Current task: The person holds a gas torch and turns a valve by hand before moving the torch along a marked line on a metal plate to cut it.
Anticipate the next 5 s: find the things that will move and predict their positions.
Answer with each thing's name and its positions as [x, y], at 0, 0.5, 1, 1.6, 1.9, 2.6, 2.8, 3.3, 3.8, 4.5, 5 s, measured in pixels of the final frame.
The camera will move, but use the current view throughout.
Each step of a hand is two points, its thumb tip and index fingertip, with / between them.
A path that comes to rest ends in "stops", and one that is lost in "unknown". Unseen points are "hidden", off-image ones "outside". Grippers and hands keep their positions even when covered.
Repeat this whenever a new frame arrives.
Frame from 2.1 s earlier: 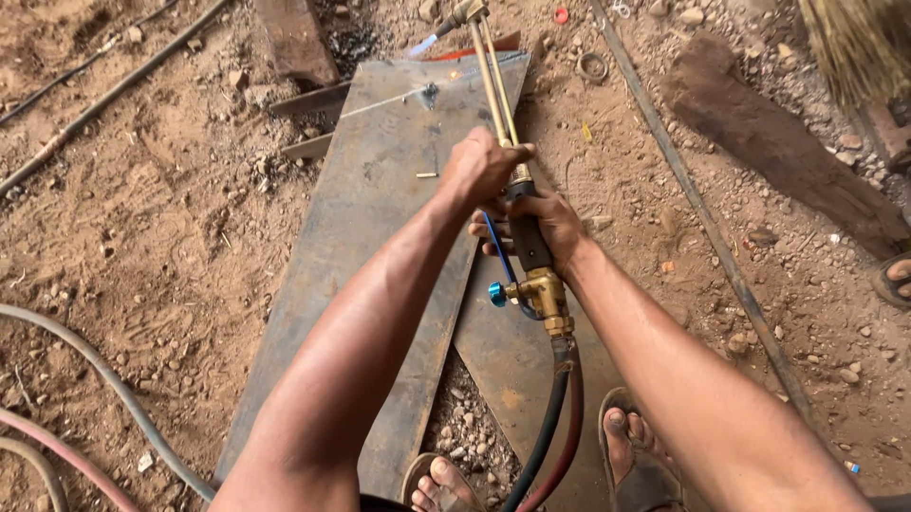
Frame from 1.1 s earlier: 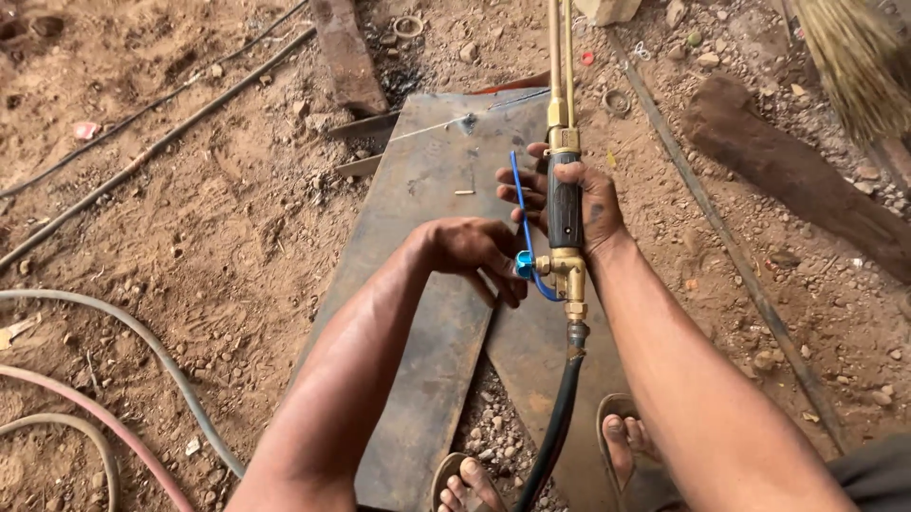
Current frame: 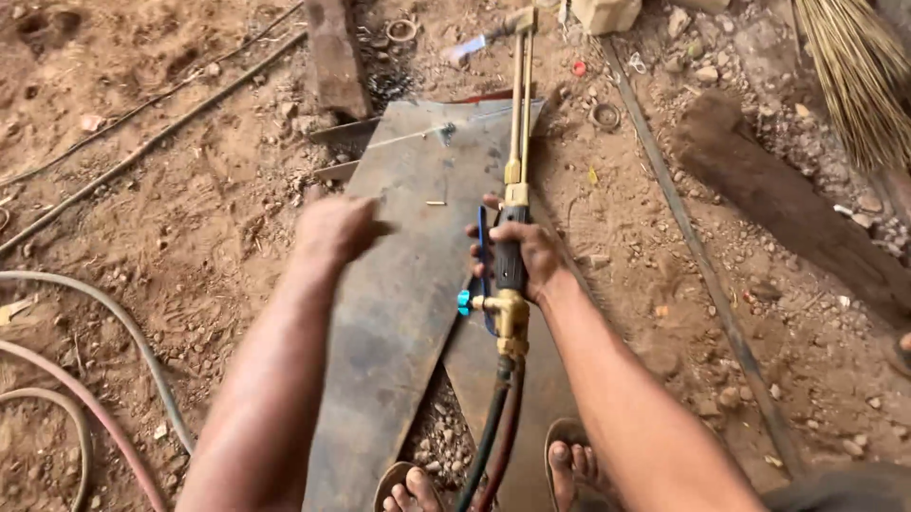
left hand: [393, 233]/[368, 223] [535, 223]/[505, 244] [526, 220]/[503, 220] [521, 225]/[502, 223] [520, 223]/[500, 224] [522, 197]/[509, 230] stops
right hand: [499, 238]/[488, 204] [507, 235]/[495, 249] [508, 223]/[484, 247] [509, 224]/[490, 248] [507, 227]/[490, 248] [520, 209]/[490, 246] [518, 212]/[489, 248] [522, 210]/[490, 247] stops

